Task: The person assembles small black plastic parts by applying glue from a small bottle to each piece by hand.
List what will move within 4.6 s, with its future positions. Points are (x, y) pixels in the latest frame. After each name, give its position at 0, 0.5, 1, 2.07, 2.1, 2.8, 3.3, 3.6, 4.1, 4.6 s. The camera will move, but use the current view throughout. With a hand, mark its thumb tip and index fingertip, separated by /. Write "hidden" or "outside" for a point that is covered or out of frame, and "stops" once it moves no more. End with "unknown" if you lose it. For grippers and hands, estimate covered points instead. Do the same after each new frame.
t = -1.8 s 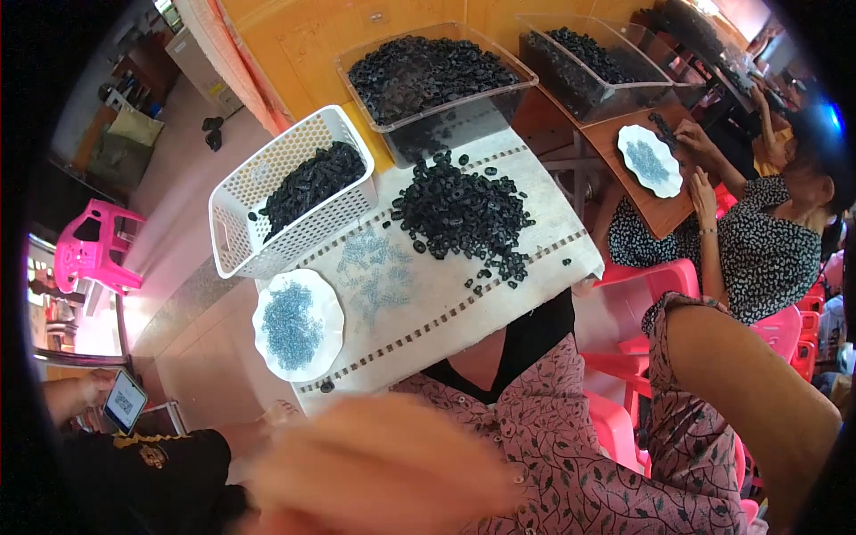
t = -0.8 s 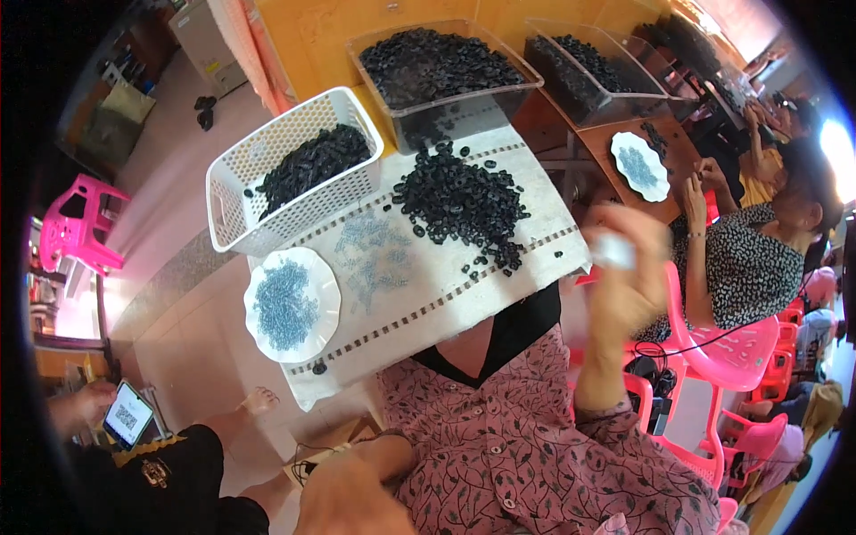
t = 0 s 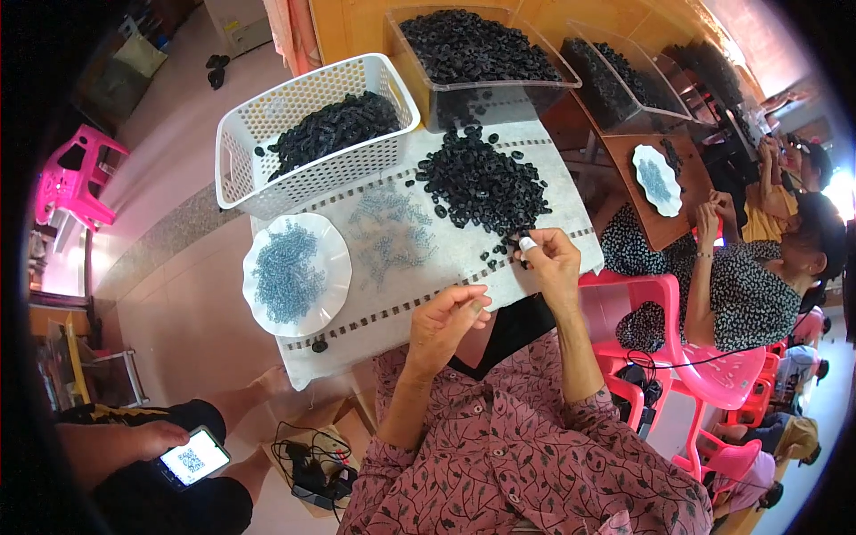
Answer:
black oval plastic part: (519, 255) (482, 289) (465, 289) (462, 284) (461, 284) (459, 281) (459, 283) (460, 283) (463, 285) (468, 289)
left hand: (476, 304)/(485, 289) (479, 299)/(479, 279) (457, 289)/(467, 274) (455, 293)/(462, 273) (455, 292)/(461, 272) (452, 289)/(458, 271) (454, 289)/(457, 273) (450, 287)/(456, 272) (453, 288)/(461, 272) (460, 292)/(467, 276)
right hand: (525, 243)/(528, 238) (493, 300)/(494, 290) (504, 288)/(499, 276) (471, 256)/(471, 249) (475, 257)/(476, 253) (493, 283)/(492, 276) (495, 281)/(493, 276) (492, 275)/(490, 268) (485, 283)/(480, 277) (485, 290)/(479, 280)

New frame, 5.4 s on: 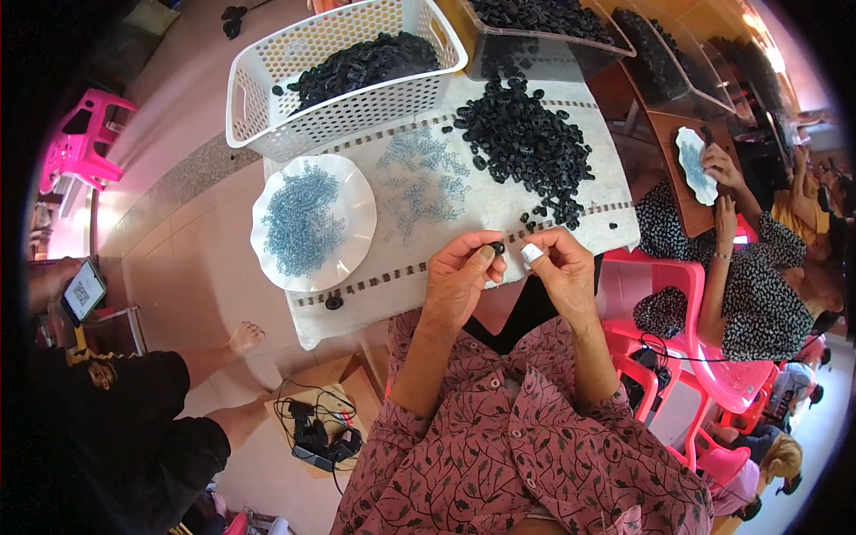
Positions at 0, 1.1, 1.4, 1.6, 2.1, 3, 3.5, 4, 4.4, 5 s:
black oval plastic part: (496, 247) (495, 245) (502, 247) (507, 251) (514, 256) stops
small black plastic insert: hidden (531, 223) (529, 244) (525, 251) (525, 256) (523, 262) hidden hidden hidden hidden
left hand: (488, 252)/(499, 236) (485, 248)/(493, 233) (492, 252)/(500, 236) (495, 253)/(505, 237) (503, 257)/(513, 242) (507, 261)/(518, 249) (506, 263)/(517, 251) (501, 262)/(514, 250) (505, 263)/(517, 251) (509, 262)/(518, 251)
right hand: (530, 250)/(529, 243) (537, 226)/(530, 221) (539, 249)/(532, 234) (536, 256)/(532, 241) (534, 261)/(532, 247) (534, 264)/(532, 258) (530, 263)/(528, 262) stops

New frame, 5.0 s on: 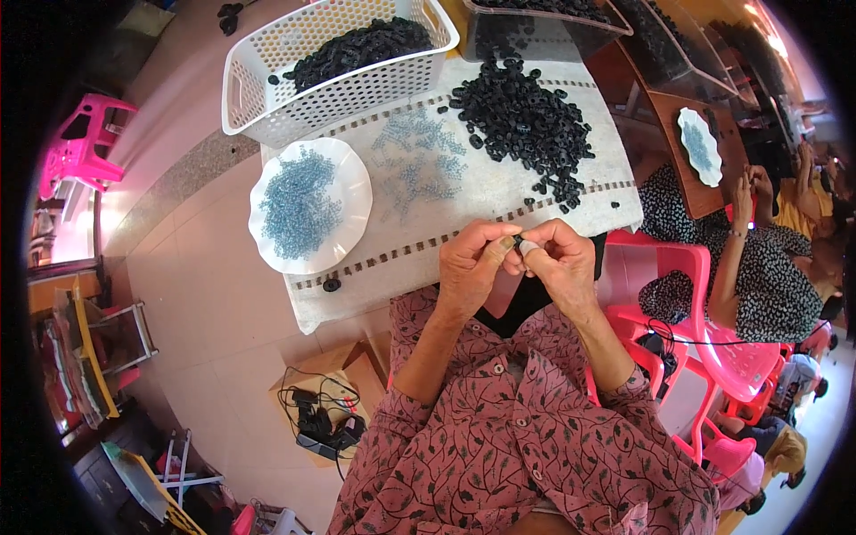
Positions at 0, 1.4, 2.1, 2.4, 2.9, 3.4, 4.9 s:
black oval plastic part: (516, 239) (504, 231) (480, 228) stops
black oval plastic part: hidden hidden hidden (478, 138) (518, 193) (536, 219) (477, 223)
left hand: (508, 240)/(517, 229) (491, 229)/(497, 221) (471, 153)/(471, 144) (474, 148)/(472, 133) (511, 195)/(520, 187) (533, 227)/(539, 209) (474, 230)/(479, 214)
right hand: (529, 245)/(527, 242) (542, 231)/(536, 225) (542, 229)/(539, 221) (546, 228)/(542, 220) (542, 226)/(540, 215) (549, 222)/(544, 217) (551, 173)/(550, 159)

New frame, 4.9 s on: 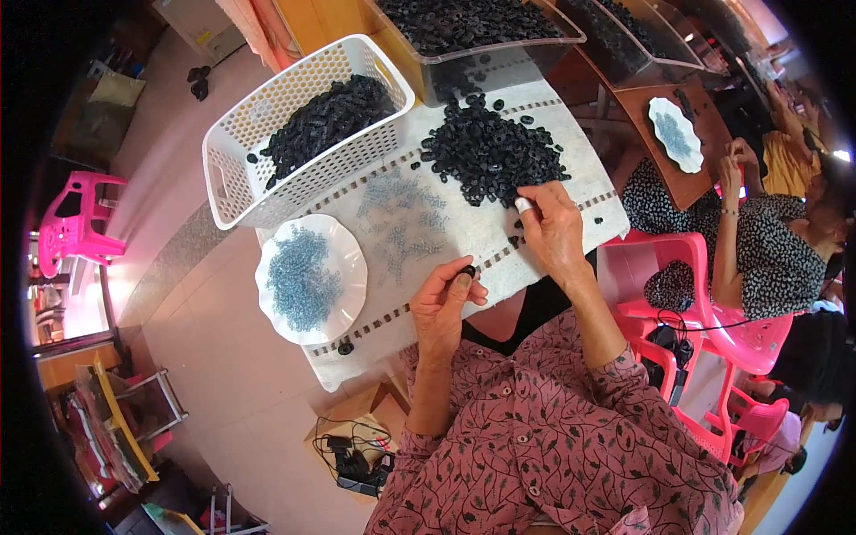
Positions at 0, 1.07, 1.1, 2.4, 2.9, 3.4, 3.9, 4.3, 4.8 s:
black oval plastic part: (467, 272) (485, 284) (484, 283) (451, 265) (457, 270) (470, 287) (464, 278) stops
left hand: (465, 279)/(468, 261) (481, 290)/(491, 271) (479, 289)/(489, 270) (440, 270)/(447, 253) (447, 273)/(454, 258) (461, 287)/(472, 275) (452, 279)/(463, 268) stops
right hand: (529, 207)/(526, 194) (467, 224)/(460, 216) (466, 225)/(459, 216) (480, 260)/(473, 258) (490, 272)/(478, 265) (485, 288)/(485, 286) (541, 249)/(536, 238) (549, 232)/(544, 221) (536, 198)/(534, 188)

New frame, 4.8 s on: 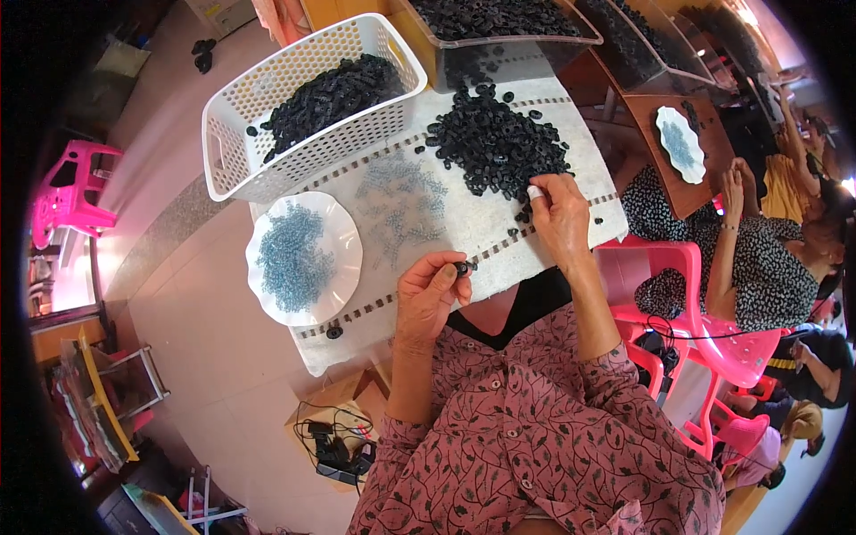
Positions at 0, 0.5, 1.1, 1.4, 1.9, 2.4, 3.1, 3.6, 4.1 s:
small black plastic insert: hidden (518, 187) (492, 237) (490, 244) (495, 249) (493, 252) (488, 257) (485, 260) hidden
left hand: (448, 268)/(460, 256) (449, 266)/(463, 254) (451, 262)/(462, 251) (450, 260)/(462, 247) (450, 261)/(460, 247) (456, 262)/(467, 248) (464, 264)/(472, 251) stops
right hand: (540, 192)/(538, 182) (525, 197)/(519, 186) (505, 243)/(493, 231) (504, 251)/(492, 236) (505, 255)/(491, 239) (504, 257)/(494, 240) (501, 262)/(493, 251) (496, 266)/(488, 257) (494, 268)/(486, 263)

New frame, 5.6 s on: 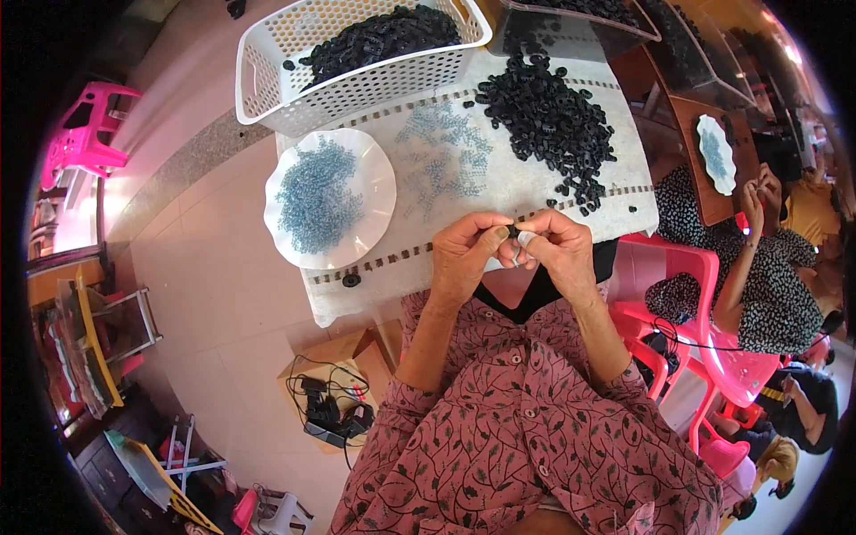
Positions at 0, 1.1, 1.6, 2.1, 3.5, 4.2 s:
black oval plastic part: (512, 231) (514, 237) (498, 220) hidden hidden hidden
left hand: (502, 231)/(508, 223) (503, 235)/(511, 225) (489, 218)/(491, 207) (507, 219)/(509, 211) (504, 232)/(508, 222) (504, 231)/(505, 219)
right hand: (526, 235)/(521, 232) (526, 238)/(523, 237) (551, 220)/(542, 214) (575, 228)/(571, 225) (557, 146)/(558, 128) (563, 167)/(557, 157)

